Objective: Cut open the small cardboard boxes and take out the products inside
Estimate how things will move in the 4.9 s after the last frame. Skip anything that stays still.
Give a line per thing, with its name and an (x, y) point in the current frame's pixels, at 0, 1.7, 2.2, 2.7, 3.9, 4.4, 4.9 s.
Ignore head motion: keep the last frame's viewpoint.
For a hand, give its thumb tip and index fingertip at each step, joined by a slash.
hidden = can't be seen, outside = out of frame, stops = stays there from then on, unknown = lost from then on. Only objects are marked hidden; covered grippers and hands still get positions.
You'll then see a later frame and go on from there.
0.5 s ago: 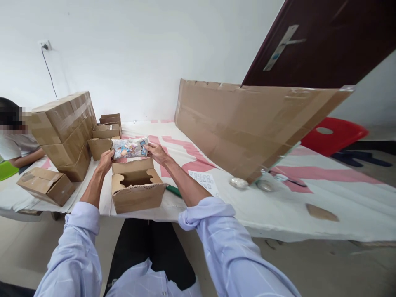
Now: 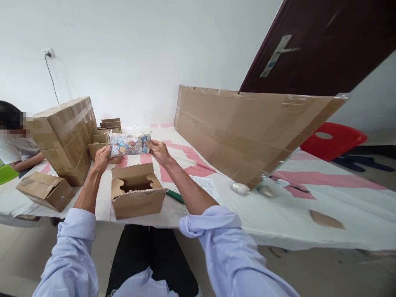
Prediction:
colorful printed product packet: (129, 144) (110, 160) (110, 158) (110, 158) hidden hidden hidden
small open cardboard box: (137, 192) (140, 188) (141, 196) (127, 177) (115, 157) (113, 157) (112, 157)
green utility knife: (175, 196) (175, 196) hidden hidden (183, 191) (174, 186) (179, 195)
left hand: (113, 143)/(113, 148) (113, 166)/(111, 162) (114, 208)/(118, 186) (109, 189)/(100, 180) (118, 166)/(108, 171) unknown
right hand: (142, 143)/(145, 145) (149, 175)/(149, 178) (151, 179)/(150, 178) (141, 168)/(144, 173) (162, 192)/(161, 187) (175, 192)/(172, 185) (183, 200)/(182, 195)

